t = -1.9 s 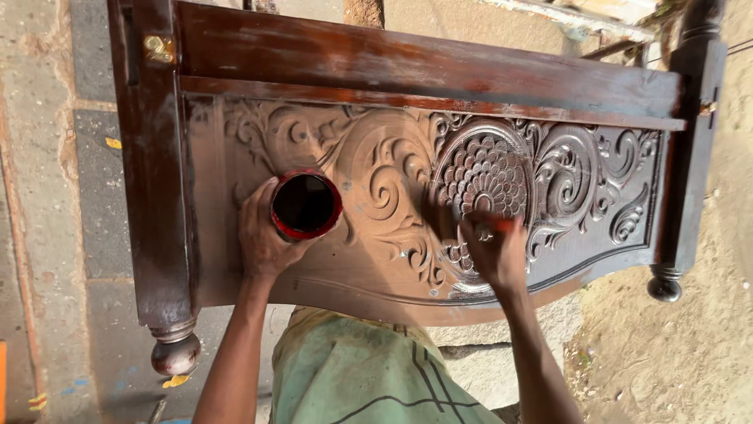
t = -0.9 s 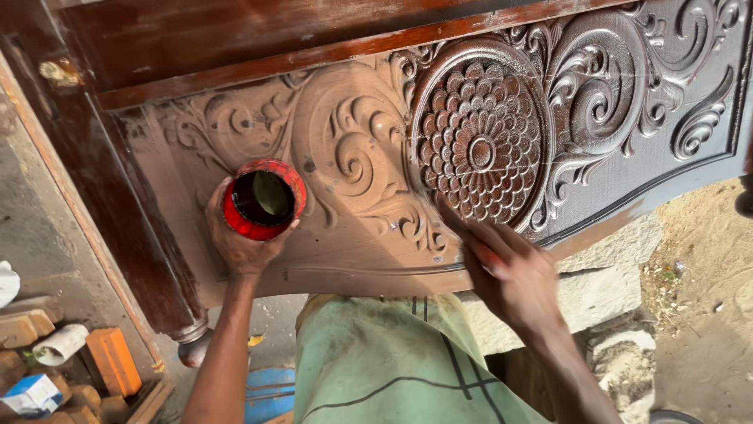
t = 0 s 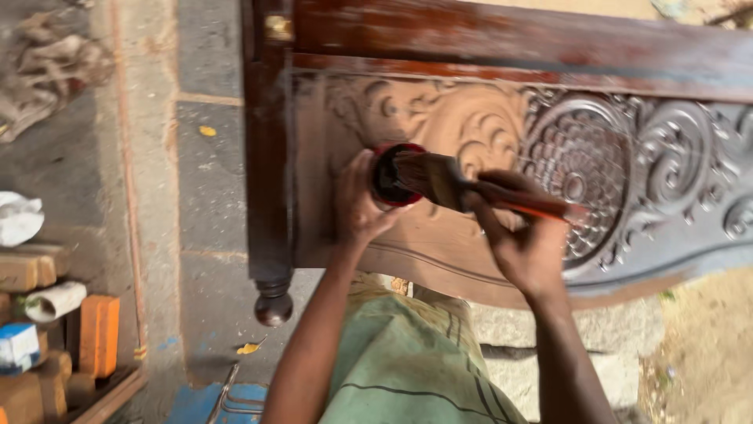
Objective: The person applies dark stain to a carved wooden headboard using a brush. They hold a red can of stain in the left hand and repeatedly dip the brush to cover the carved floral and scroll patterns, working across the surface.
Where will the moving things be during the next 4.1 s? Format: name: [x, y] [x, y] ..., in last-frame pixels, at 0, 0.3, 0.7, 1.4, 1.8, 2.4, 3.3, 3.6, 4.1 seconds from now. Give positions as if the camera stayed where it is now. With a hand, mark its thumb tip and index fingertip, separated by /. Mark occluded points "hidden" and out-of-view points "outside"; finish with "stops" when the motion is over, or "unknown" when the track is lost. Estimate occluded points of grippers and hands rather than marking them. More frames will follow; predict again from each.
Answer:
red can of stain: [399, 175] [406, 176] [403, 180] [389, 184] stops
paintbrush with red handle: [476, 192] [435, 187] [501, 214] [597, 299] [558, 220] [559, 178] [498, 228] [492, 205] [490, 201]
right hand: [474, 203]/[485, 182] [420, 195]/[425, 178] [532, 218]/[519, 211] [598, 300]/[597, 289] [553, 228]/[559, 218] [550, 181]/[556, 174] [500, 239]/[500, 222] [491, 212]/[491, 207] [494, 209]/[495, 199]

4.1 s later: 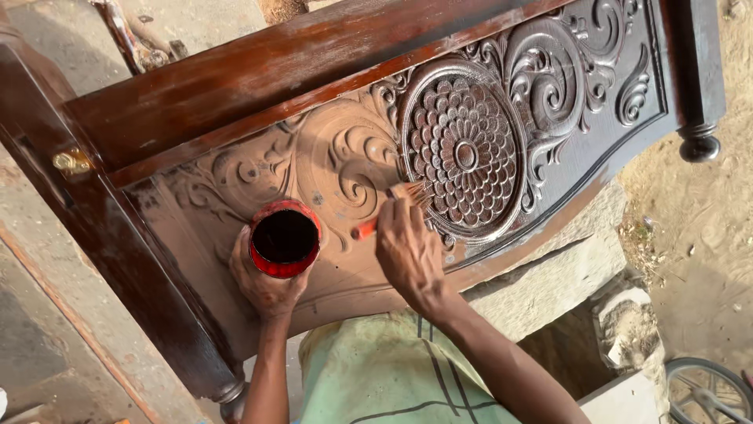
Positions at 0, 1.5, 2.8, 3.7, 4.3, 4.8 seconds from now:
red can of stain: [285, 239] [276, 237] [271, 229] [269, 227] [280, 232] [289, 230]
paintbrush with red handle: [389, 210] [414, 246] [434, 247] [466, 266] [436, 132] [473, 151]
right hand: [396, 217]/[394, 204] [414, 252]/[415, 240] [428, 275]/[432, 251] [477, 299]/[455, 269] [433, 129]/[425, 132] [459, 150]/[471, 139]

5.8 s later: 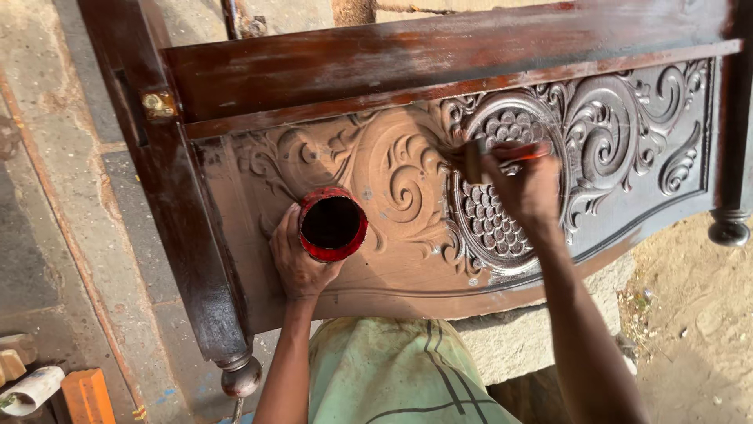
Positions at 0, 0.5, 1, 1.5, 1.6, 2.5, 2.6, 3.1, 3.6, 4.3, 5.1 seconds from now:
red can of stain: [332, 225] [331, 227] [328, 219] [323, 215] [323, 212] [320, 205] [322, 205] [325, 208] [334, 210] [331, 206] [324, 201]
paintbrush with red handle: [494, 158] [493, 128] [494, 267] [482, 277] [519, 285] [525, 291] [541, 297] [402, 234] [404, 220] [509, 263] [525, 280]
left hand: [353, 242]/[299, 208] [350, 245]/[297, 210] [351, 239]/[295, 202] [351, 234]/[296, 199] [349, 233]/[296, 197] [348, 225]/[298, 190] [349, 226]/[299, 191] [349, 228]/[292, 198] [352, 232]/[296, 193] [351, 227]/[296, 192] [350, 224]/[297, 187]
right hand: [498, 156]/[500, 152] [487, 133]/[490, 134] [501, 274]/[496, 263] [480, 286]/[477, 283] [517, 302]/[516, 289] [530, 301]/[532, 290] [538, 297]/[538, 287] [400, 251]/[406, 223] [412, 227]/[410, 206] [534, 277]/[526, 264] [523, 295]/[521, 283]

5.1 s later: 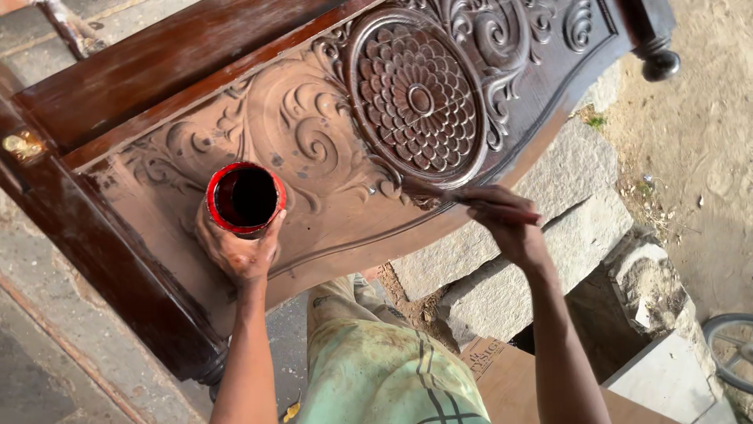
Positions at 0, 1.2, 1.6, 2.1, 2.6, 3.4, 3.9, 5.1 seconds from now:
red can of stain: [245, 198] [246, 197] [247, 196] [243, 199] [241, 198] [266, 202] [275, 184] [261, 196]
paintbrush with red handle: [468, 199] [424, 202] [483, 174] [439, 193] [436, 199] [419, 215] [411, 158] [267, 219]
left hand: [283, 212]/[211, 194] [283, 210]/[212, 192] [284, 211]/[211, 194] [282, 210]/[212, 196] [280, 208]/[212, 194] [286, 193]/[214, 176] [294, 201]/[237, 184] [293, 216]/[224, 201]
right hand: [472, 215]/[466, 204] [421, 206]/[412, 208] [479, 175]/[470, 179] [445, 193]/[431, 189] [441, 195]/[429, 196] [413, 189]/[400, 173] [395, 140]/[391, 125] [271, 231]/[251, 226]

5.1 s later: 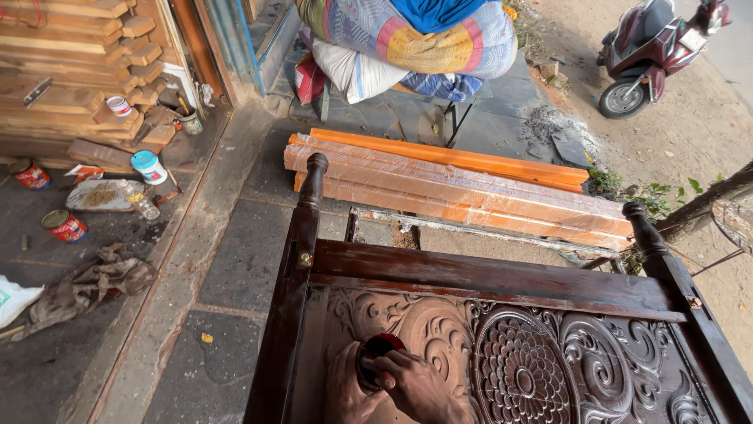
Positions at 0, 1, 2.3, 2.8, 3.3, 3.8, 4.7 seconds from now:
red can of stain: [380, 358] [356, 334] stops
paintbrush with red handle: [386, 371] [567, 295] [477, 298] [484, 291] [478, 284] [461, 274] [506, 299]
left hand: [389, 389]/[356, 344] [370, 362]/[334, 317] [373, 363]/[341, 318] stops
right hand: [382, 381]/[373, 368] [594, 295]/[588, 299] [479, 303]/[469, 288] [475, 285]/[476, 287] [470, 280]/[473, 276] [464, 276]/[458, 270] [508, 295]/[515, 291]

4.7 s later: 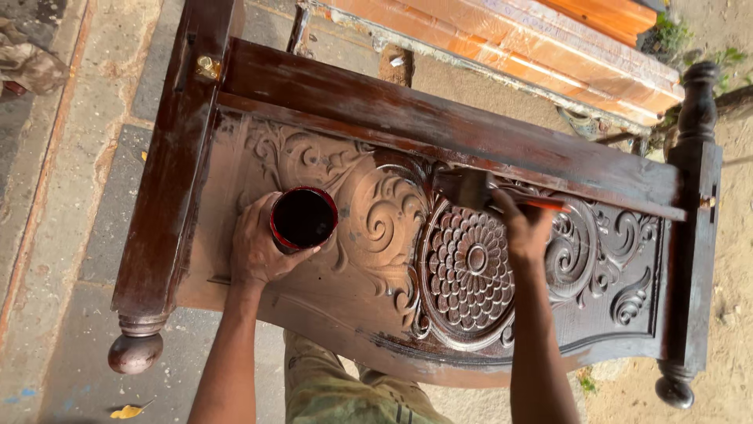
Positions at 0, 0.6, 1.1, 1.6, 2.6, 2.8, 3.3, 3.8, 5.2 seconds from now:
red can of stain: [304, 220] [304, 218] [300, 219] [301, 216] [297, 209] [297, 206] [297, 211] [293, 210] [303, 209]
paintbrush with red handle: [497, 194] [457, 214] [445, 191] [446, 192] [489, 194] [479, 173] [451, 199] [488, 186] [434, 213]
left hand: [318, 246]/[281, 193] [318, 245]/[281, 190] [317, 244]/[277, 189] [311, 239]/[274, 183] [306, 237]/[271, 182] [308, 236]/[273, 180] [308, 235]/[274, 182] [304, 236]/[268, 182] [310, 239]/[274, 183]
right hand: [500, 192]/[511, 186] [467, 222]/[469, 215] [442, 190]/[449, 184] [440, 197]/[449, 194] [485, 196]/[491, 188] [490, 187]/[485, 180] [452, 199]/[448, 195] [481, 190]/[487, 177] [441, 219]/[440, 217]

